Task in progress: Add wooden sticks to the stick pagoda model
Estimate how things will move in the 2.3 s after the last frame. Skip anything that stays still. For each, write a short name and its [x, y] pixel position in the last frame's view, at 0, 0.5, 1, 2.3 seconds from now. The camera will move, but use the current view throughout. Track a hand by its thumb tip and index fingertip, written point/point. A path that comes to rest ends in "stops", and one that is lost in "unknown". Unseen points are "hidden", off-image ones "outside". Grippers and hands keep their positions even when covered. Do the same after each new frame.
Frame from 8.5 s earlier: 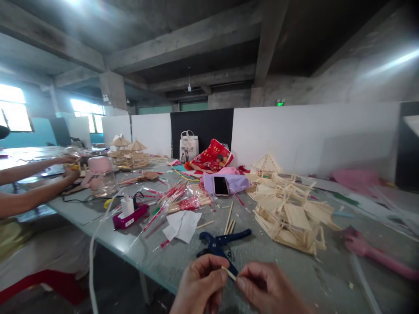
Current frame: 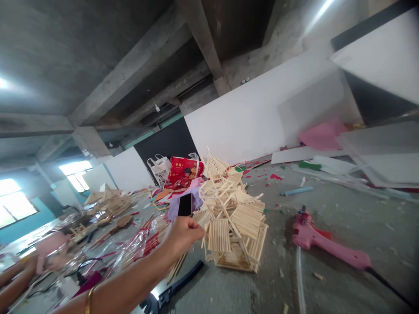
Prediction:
short wooden stick: [204, 239] [206, 240] [220, 274] [207, 239]
left hand: [205, 231]/[203, 236] [205, 232]/[205, 236] [220, 257]/[214, 267] [198, 247]/[208, 250]

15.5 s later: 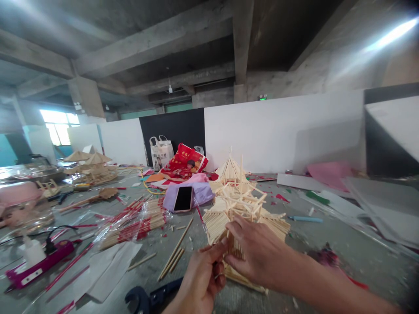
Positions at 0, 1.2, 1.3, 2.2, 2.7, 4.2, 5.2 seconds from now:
right hand: [231, 256]/[230, 239] [233, 252]/[232, 241] [233, 252]/[232, 242] [240, 254]/[229, 244] [241, 256]/[231, 246] [232, 255]/[229, 243] [241, 251]/[235, 247]

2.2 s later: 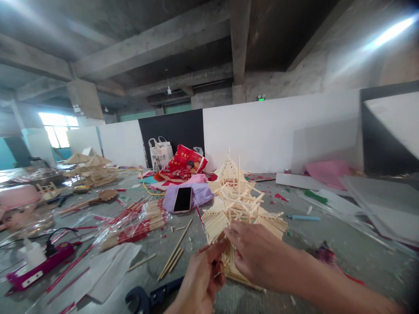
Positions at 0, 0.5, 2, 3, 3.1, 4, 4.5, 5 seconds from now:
left hand: [227, 239]/[219, 252] [229, 240]/[220, 250] [228, 241]/[221, 250] [229, 243]/[220, 252] [229, 243]/[220, 252] [226, 242]/[219, 254] [225, 249]/[223, 255] [222, 264]/[217, 259]
right hand: [238, 253]/[228, 243] [239, 255]/[230, 245] [231, 254]/[228, 243] [240, 250]/[233, 246] [239, 248]/[233, 245] [241, 249]/[234, 243] [253, 243]/[244, 239] [247, 242]/[242, 240]

